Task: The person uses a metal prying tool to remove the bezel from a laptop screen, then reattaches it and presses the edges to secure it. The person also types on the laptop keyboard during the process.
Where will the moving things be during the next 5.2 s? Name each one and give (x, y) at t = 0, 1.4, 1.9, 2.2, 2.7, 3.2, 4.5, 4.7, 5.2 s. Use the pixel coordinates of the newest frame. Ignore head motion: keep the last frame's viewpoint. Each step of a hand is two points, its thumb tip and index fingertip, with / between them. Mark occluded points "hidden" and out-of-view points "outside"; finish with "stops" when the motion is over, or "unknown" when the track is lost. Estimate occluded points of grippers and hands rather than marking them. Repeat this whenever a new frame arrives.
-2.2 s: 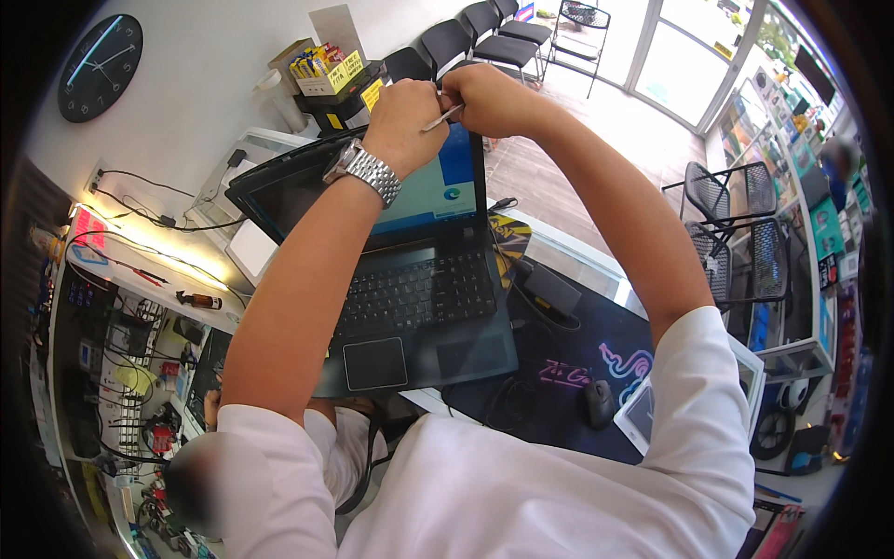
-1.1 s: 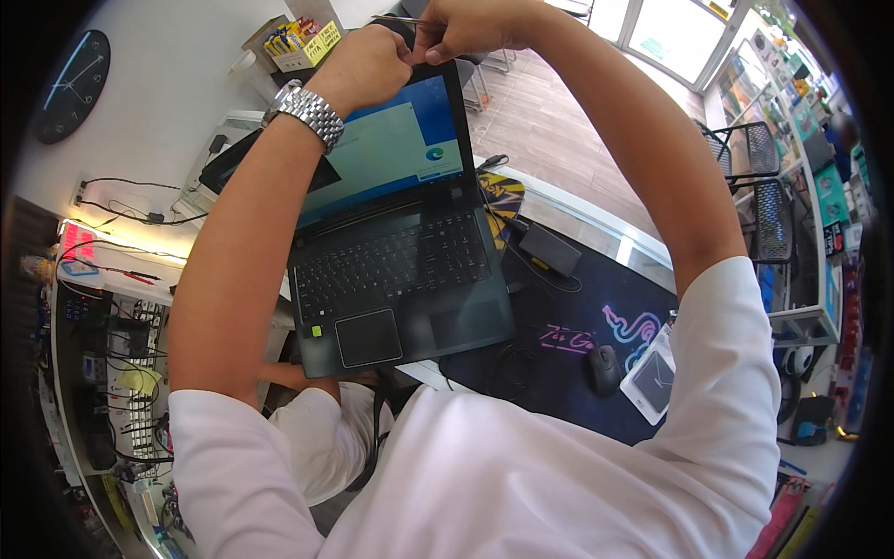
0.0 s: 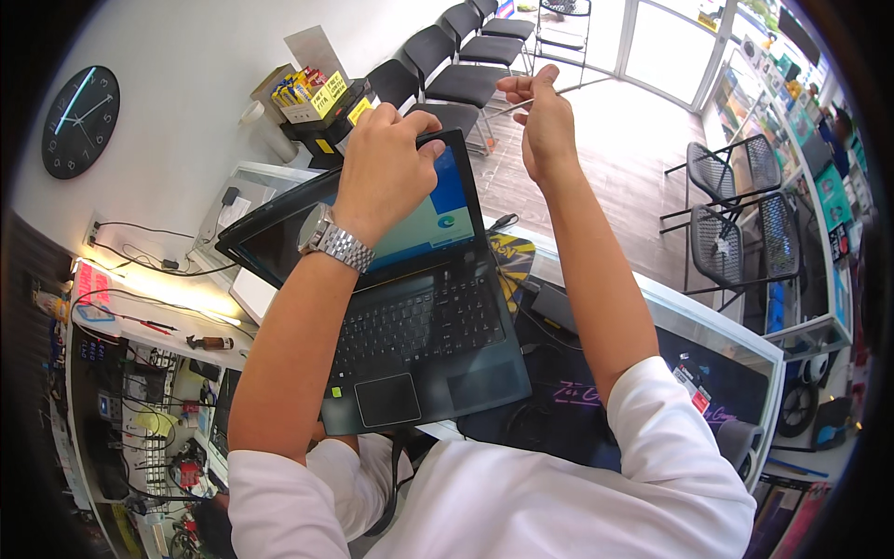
metal prying tool: (528, 102) (513, 205) (519, 212) (523, 206) (530, 201) (531, 202) (519, 212) (524, 206) (440, 180)
black laptop screen bezel: (342, 170) (340, 169) (336, 163) (349, 165) (342, 157) (339, 154) (339, 171) (340, 177) (314, 204)
left hand: (435, 144)/(428, 131) (399, 147)/(404, 133) (367, 153)/(371, 140) (230, 205)/(238, 183) (250, 243)/(251, 232) (257, 239)/(253, 231) (241, 251)/(236, 247) (225, 255)/(235, 255) (232, 284)/(247, 276)
right hand: (554, 63)/(499, 90) (493, 238)/(482, 238) (497, 235)/(486, 237) (498, 233)/(485, 234) (501, 224)/(495, 223) (501, 229)/(502, 222) (494, 241)/(492, 233) (501, 230)/(501, 220) (433, 148)/(411, 130)

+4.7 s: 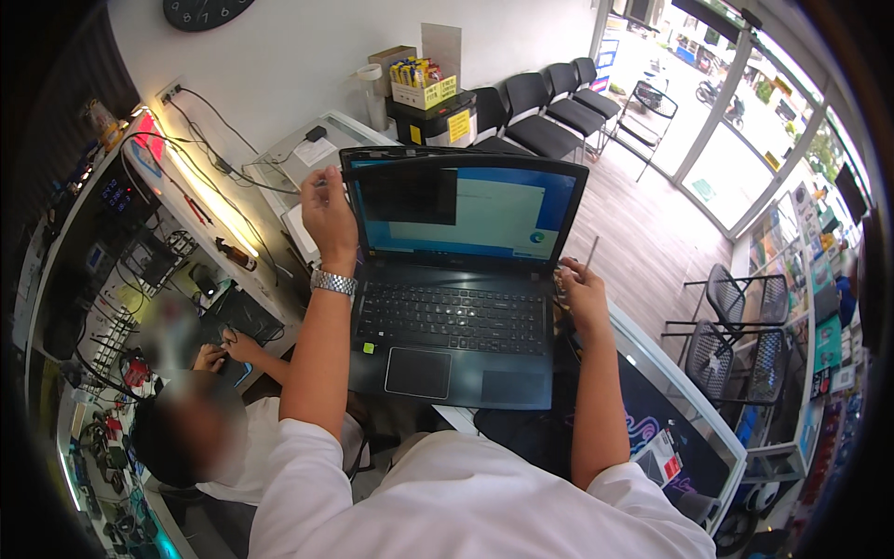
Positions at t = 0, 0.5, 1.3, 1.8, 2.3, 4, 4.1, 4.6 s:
metal prying tool: (591, 254) (557, 202) (559, 190) (607, 115) (621, 120) (587, 132) (590, 129) (638, 180)
black laptop screen bezel: (468, 162) (453, 170) (453, 164) (459, 167) (469, 166) (475, 174) (477, 168) (496, 234)
left hand: (333, 172)/(335, 178) (333, 198)/(346, 200) (429, 166)/(420, 158) (537, 179)/(520, 161) (562, 180)/(546, 163) (557, 185)/(544, 185) (558, 183)/(544, 181) (562, 251)/(553, 245)
right hand: (567, 265)/(566, 258) (562, 177)/(554, 155) (566, 171)/(553, 160) (588, 122)/(579, 136) (588, 133)/(588, 133) (572, 150)/(574, 151) (575, 144)/(574, 146) (613, 201)/(608, 197)

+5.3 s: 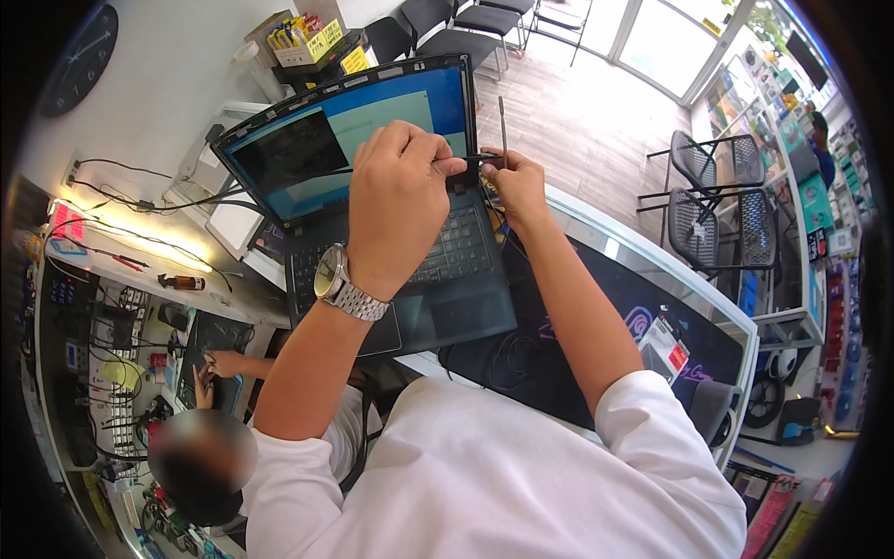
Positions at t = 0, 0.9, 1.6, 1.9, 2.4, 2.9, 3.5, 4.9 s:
metal prying tool: (503, 131) hidden (517, 145) (518, 153) (525, 152) (532, 158) (535, 162) hidden
black laptop screen bezel: (363, 168) (360, 143) (374, 153) (394, 224) (405, 252) (410, 311) (406, 310) (326, 171)
left hand: (455, 159)/(441, 155) (248, 234)/(227, 227) (281, 227)/(275, 223) (284, 241)/(278, 234) (289, 250)/(281, 244) (282, 255)/(281, 250) (275, 255)/(277, 249) (269, 222)/(282, 210)
right hand: (482, 166)/(480, 157) (478, 191)/(476, 189) (497, 175)/(491, 169) (497, 177)/(493, 174) (502, 180)/(499, 176) (505, 194)/(505, 185) (514, 195)/(506, 183) (218, 169)/(257, 158)

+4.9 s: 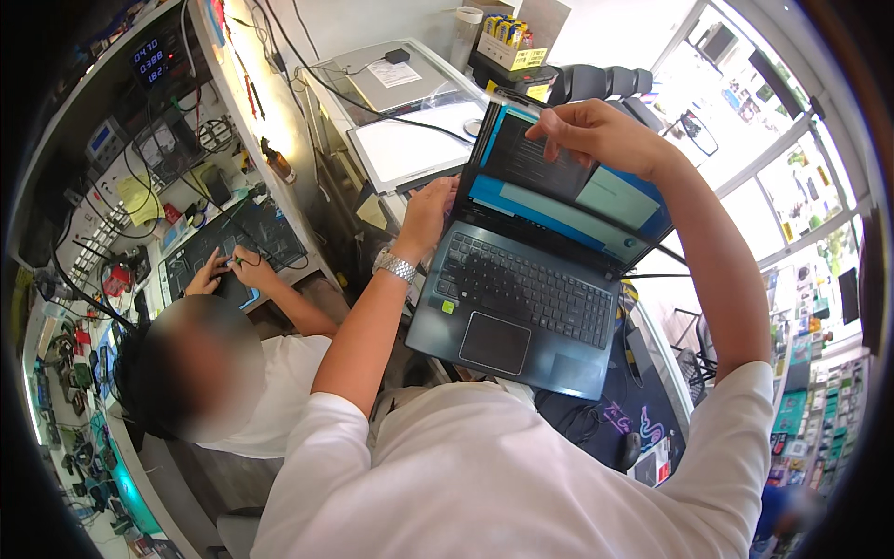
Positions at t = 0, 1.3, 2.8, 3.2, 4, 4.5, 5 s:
metal prying tool: hidden (513, 89) (665, 265) (666, 261) (694, 217) stops
black laptop screen bezel: (570, 203) (583, 137) (599, 132) (599, 131) (595, 132) (600, 135) (603, 136)
left hand: (452, 186)/(463, 185) (465, 178)/(459, 175) (464, 200)/(459, 179) (459, 201)/(457, 169) (459, 202)/(456, 169) (464, 174)/(464, 142) (484, 130)/(476, 112)
right hand: (536, 131)/(539, 145) (533, 101)/(535, 90) (627, 258)/(639, 252) (625, 258)/(636, 253) (679, 199)/(672, 208) stops

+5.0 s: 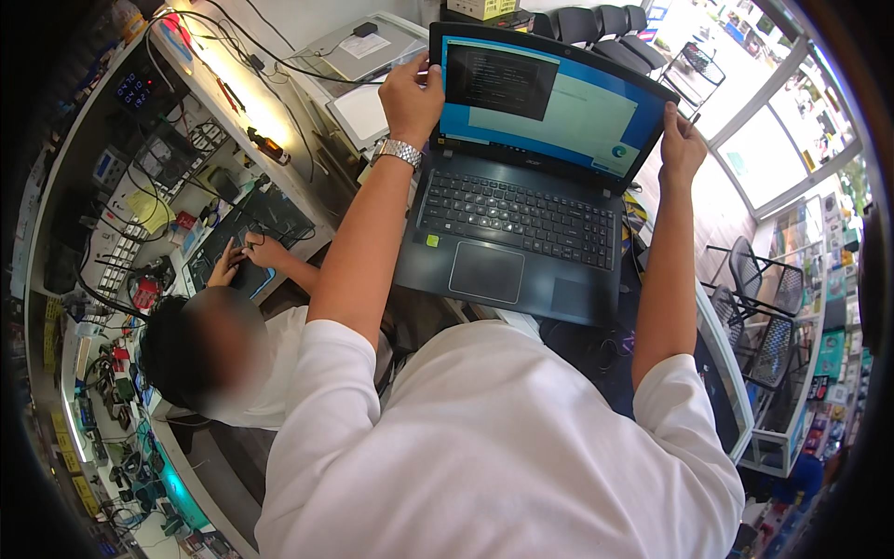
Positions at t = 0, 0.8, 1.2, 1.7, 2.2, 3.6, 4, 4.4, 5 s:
metal prying tool: (694, 122) (718, 168) (725, 166) (685, 142) (663, 148) (673, 131) stops
black laptop screen bezel: (562, 49) (561, 94) (555, 160) (550, 136) (551, 132) (550, 111) stops
left hand: (439, 69)/(429, 54) (381, 91)/(397, 87) (401, 99)/(402, 113) (418, 81)/(433, 41) (420, 72)/(442, 39) (435, 44)/(441, 37) stops
right hand: (667, 102)/(668, 116) (701, 131)/(678, 150) (688, 137)/(676, 141) (672, 117)/(673, 104) (670, 129)/(666, 106) (681, 123)/(671, 105) (690, 132)/(673, 106) stops

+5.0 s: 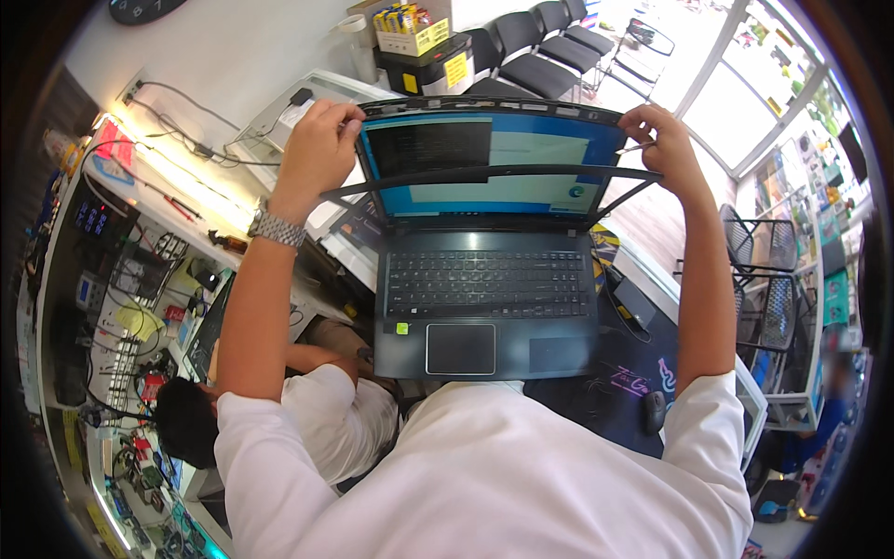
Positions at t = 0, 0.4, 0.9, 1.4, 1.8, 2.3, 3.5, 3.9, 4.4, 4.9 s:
black laptop screen bezel: (489, 172) (492, 173) (493, 171) (492, 167) (495, 159) (500, 150) (498, 155) (495, 151) stops
right hand: (649, 147)/(626, 125) (648, 151)/(625, 129) (648, 154)/(625, 131) (641, 150)/(626, 130) (628, 135)/(631, 127) (633, 125)/(635, 125) (632, 134)/(634, 129) (628, 131)/(631, 126) stops

